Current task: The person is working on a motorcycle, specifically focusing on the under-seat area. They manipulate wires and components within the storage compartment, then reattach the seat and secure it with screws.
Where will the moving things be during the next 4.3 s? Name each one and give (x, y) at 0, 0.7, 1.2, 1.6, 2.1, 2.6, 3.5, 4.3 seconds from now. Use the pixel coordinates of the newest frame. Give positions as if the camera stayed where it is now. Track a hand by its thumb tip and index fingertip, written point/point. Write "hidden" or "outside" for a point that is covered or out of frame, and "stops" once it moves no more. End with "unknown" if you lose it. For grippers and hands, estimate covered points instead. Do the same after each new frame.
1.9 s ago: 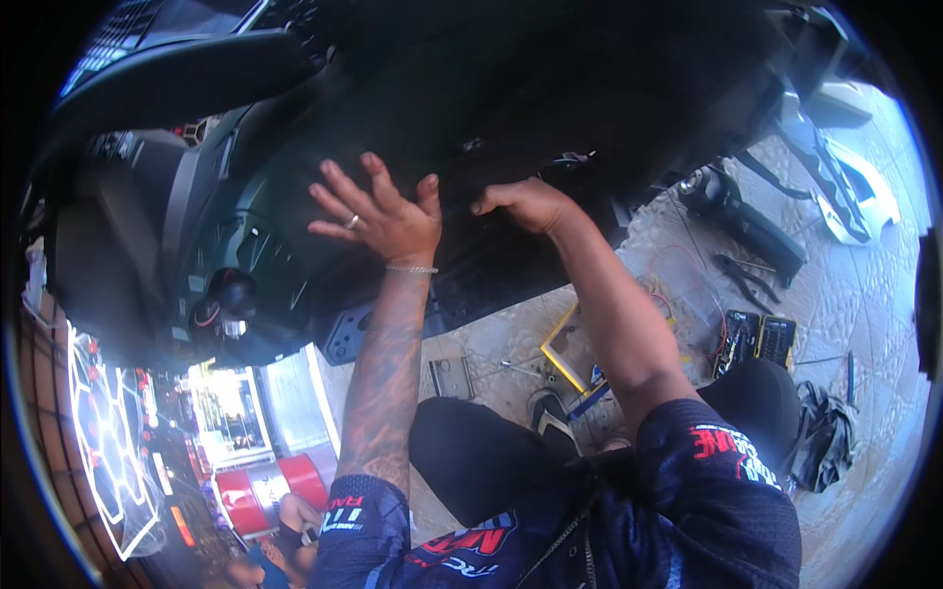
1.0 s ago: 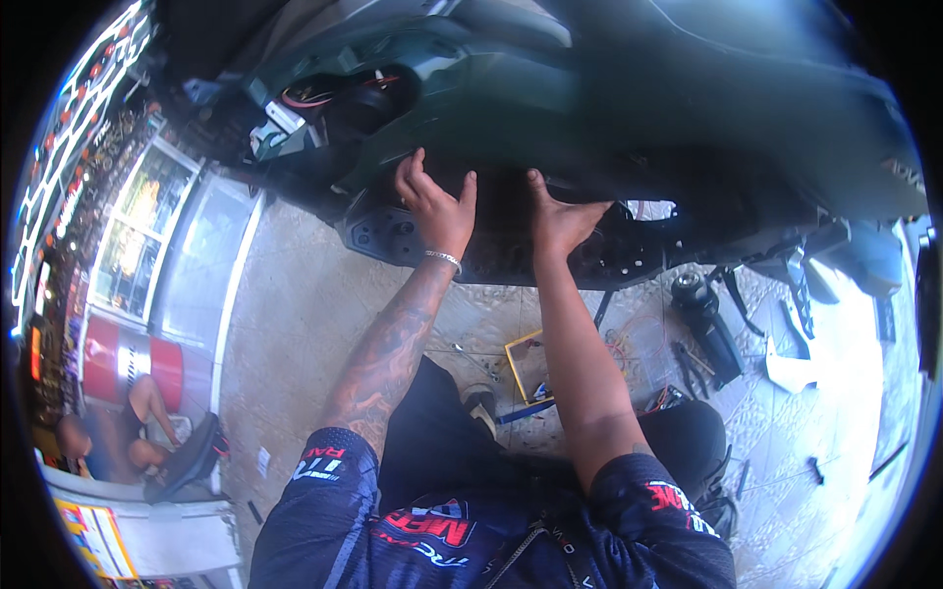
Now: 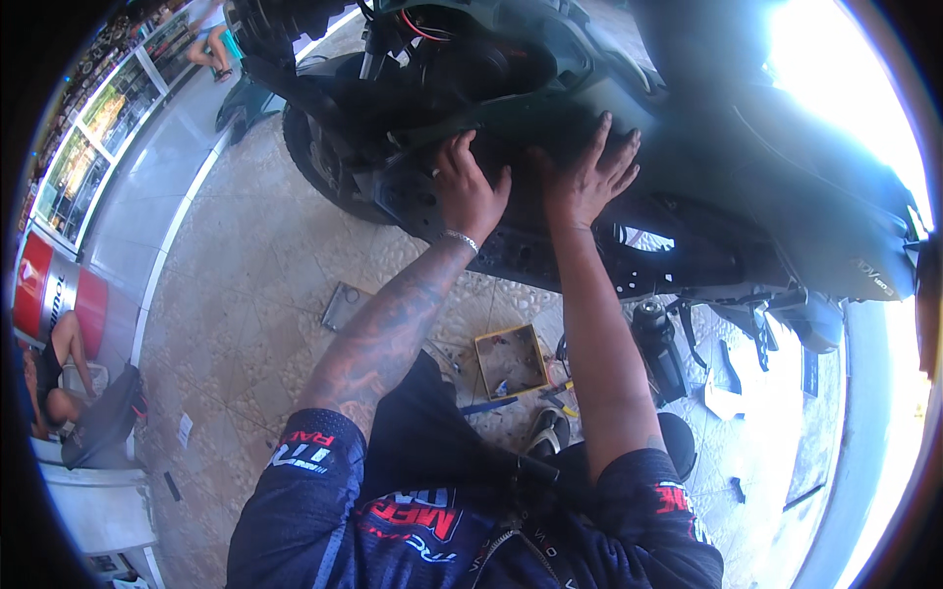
left hand: (502, 169)/(471, 133) (507, 169)/(470, 134) (515, 168)/(479, 137) (523, 175)/(483, 143) (535, 188)/(491, 155) (534, 191)/(496, 158) (508, 183)/(467, 157) (487, 180)/(445, 151)
right hand: (536, 151)/(611, 117) (541, 135)/(610, 81) (503, 81)/(527, 47) (532, 104)/(543, 90) (534, 148)/(528, 114) (545, 140)/(535, 121) (547, 171)/(563, 155) (597, 191)/(628, 141)

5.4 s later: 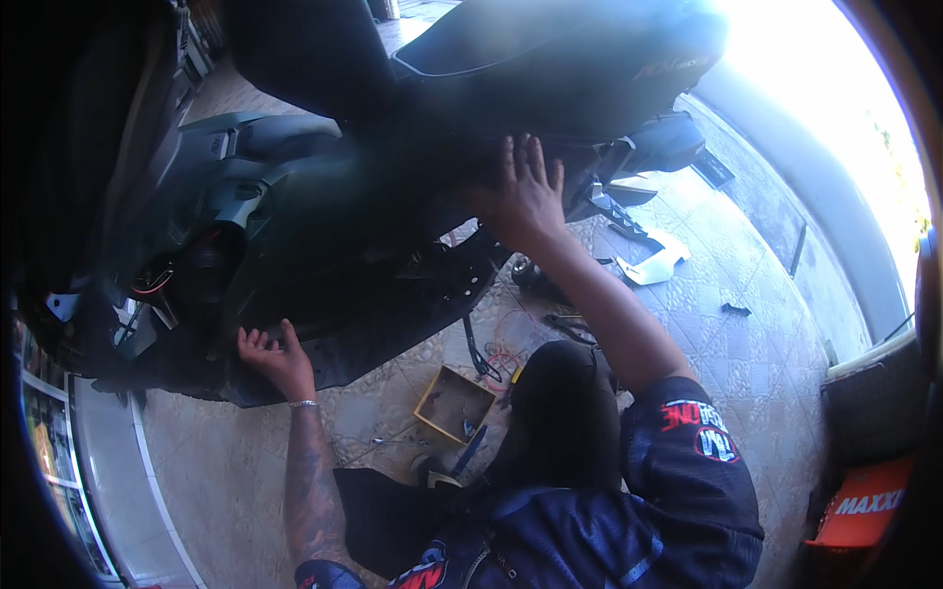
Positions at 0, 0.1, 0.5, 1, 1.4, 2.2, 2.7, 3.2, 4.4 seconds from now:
left hand: (285, 322)/(241, 327) (286, 322)/(242, 327) (296, 319)/(252, 322) (324, 348)/(278, 348) (359, 400)/(303, 392) (398, 384)/(375, 402) (409, 373)/(353, 363) (414, 375)/(355, 359) (519, 120)/(519, 136)
right hand: (467, 196)/(513, 133) (479, 197)/(510, 140) (551, 80)/(551, 74) (519, 57)/(509, 58) (469, 85)/(463, 93) (471, 106)/(464, 113) outside/(508, 3) (596, 62)/(595, 62) (548, 112)/(536, 110)

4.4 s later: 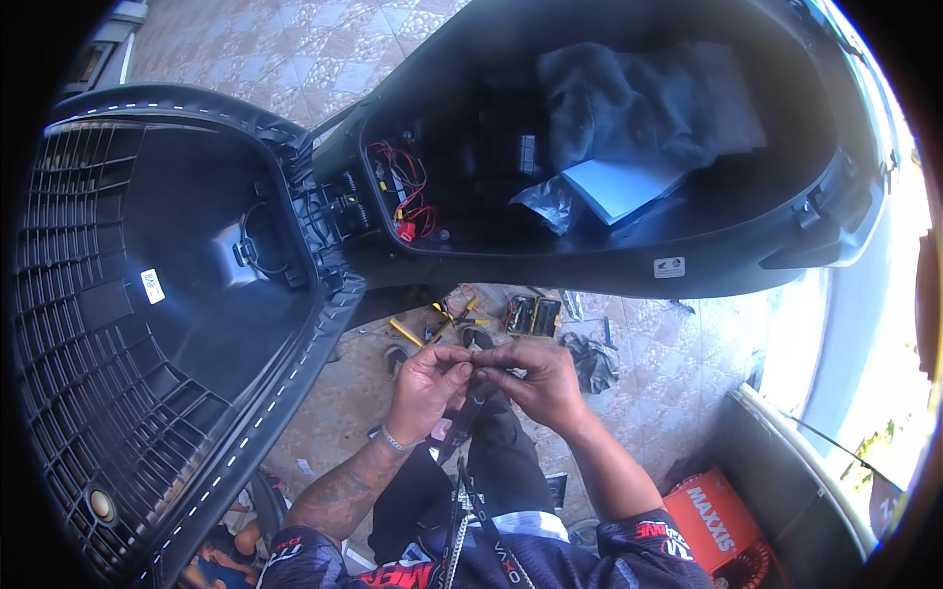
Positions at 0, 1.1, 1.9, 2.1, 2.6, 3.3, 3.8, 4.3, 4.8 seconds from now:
small black push clip: (473, 361) (505, 378) (526, 335) (574, 297) (642, 177) hidden hidden hidden hidden
left hand: (465, 365)/(466, 356) (497, 390)/(488, 377) (519, 351)/(512, 339) (524, 328)/(514, 310) (483, 220)/(465, 199) (485, 216)/(465, 208) (562, 281)/(535, 236) (580, 274)/(574, 252) (579, 272)/(572, 250)
right hand: (485, 373)/(481, 359) (512, 387)/(516, 373) (534, 348)/(536, 333) (586, 302)/(585, 287) (658, 189)/(654, 178) (633, 222)/(632, 223) (635, 220)/(633, 217) (629, 227)/(626, 226) (629, 233)/(628, 226)

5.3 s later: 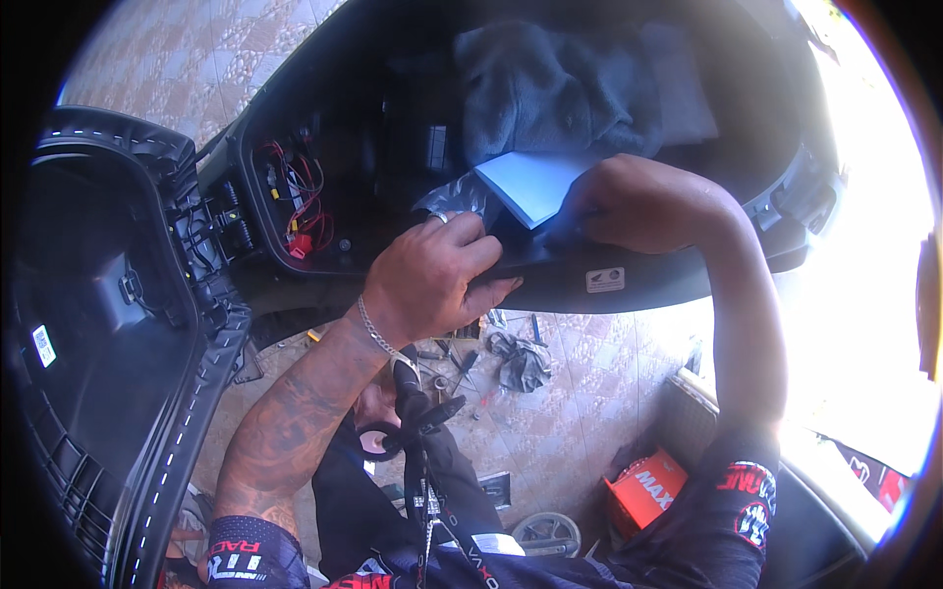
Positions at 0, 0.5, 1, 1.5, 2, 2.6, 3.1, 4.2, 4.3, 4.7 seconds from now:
small black push clip: hidden hidden hidden (441, 272) (462, 399) (441, 383) (434, 360) (415, 211) (385, 237) (377, 271)
left hand: (502, 284)/(489, 258) (503, 279)/(485, 251) (505, 283)/(478, 225) (438, 302)/(429, 260) (454, 410)/(456, 395) (433, 396)/(428, 391) (430, 381)/(423, 365) (366, 305)/(359, 273) stops
right hand: (589, 220)/(571, 218) (489, 56)/(494, 56) (470, 78)/(479, 73) (484, 263)/(463, 248) (473, 411)/(469, 396) (450, 397)/(452, 379) (443, 370)/(445, 357) (419, 221)/(427, 217) (399, 237)/(405, 234) (386, 260)/(392, 259)

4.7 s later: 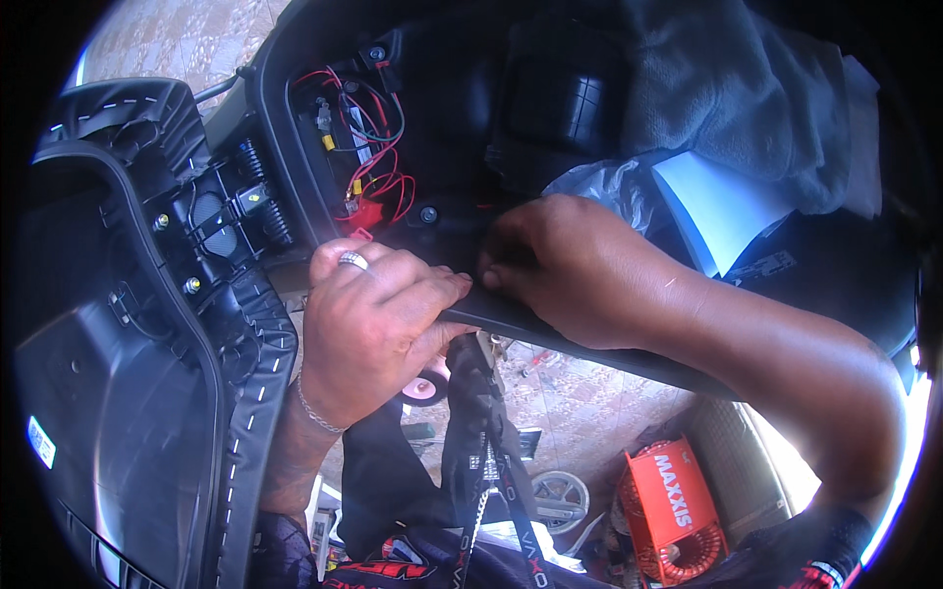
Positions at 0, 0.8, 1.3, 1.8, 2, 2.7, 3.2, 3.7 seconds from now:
black plastic battery cover: (560, 100) (560, 100) (544, 58) (644, 30) (572, 12) (467, 77) (453, 79) (416, 111)
gray towel: (737, 103) (737, 103) (737, 103) (737, 118) (724, 118) (749, 82) stops
white paper booklet: (715, 206) (715, 206) (715, 206) (788, 204) (732, 196) stops
clear plastic bag: (607, 188) (607, 188) (607, 188) (708, 224) (618, 236) stops
left hand: (453, 331)/(455, 285) (461, 321)/(452, 283) (467, 317)/(457, 280) stops
right hand: (498, 270)/(503, 262) (557, 286)/(515, 286) (552, 152)/(512, 82) (701, 43)/(667, 7) (648, 36)/outside (499, 140)/(492, 65) (471, 147)/(485, 62) (441, 153)/(443, 106)

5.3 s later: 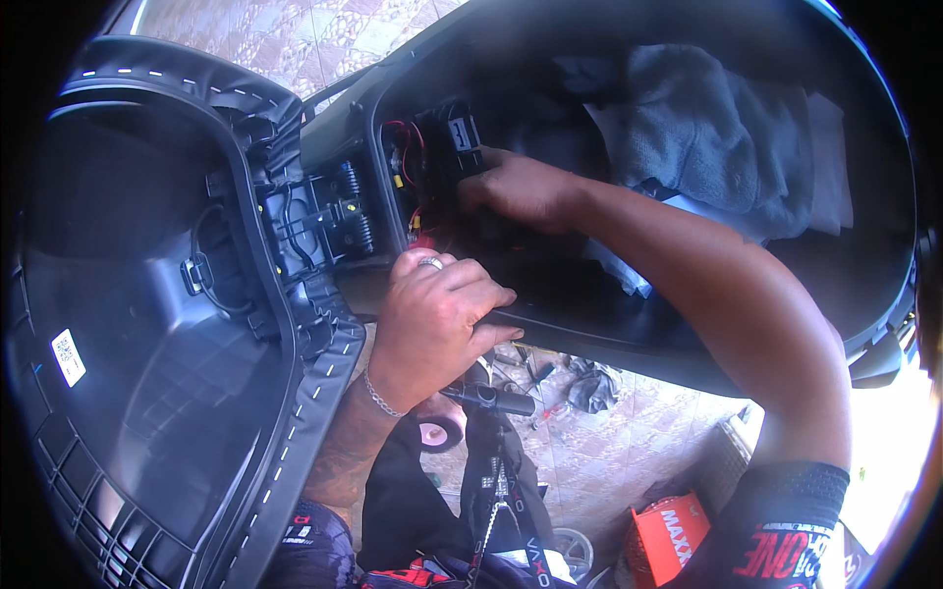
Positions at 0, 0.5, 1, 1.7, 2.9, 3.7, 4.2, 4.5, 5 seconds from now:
black plastic battery cover: (446, 162) (413, 161) (403, 167) (408, 174) (407, 179) (413, 191) (411, 191) (412, 182) (412, 176)
right hand: (468, 200)/(459, 191) (404, 194)/(426, 143) (394, 222)/(408, 179) (397, 200)/(421, 182) (394, 193)/(397, 135) (421, 238)/(397, 159) (414, 247)/(403, 141) (421, 227)/(441, 172) (418, 233)/(424, 227)

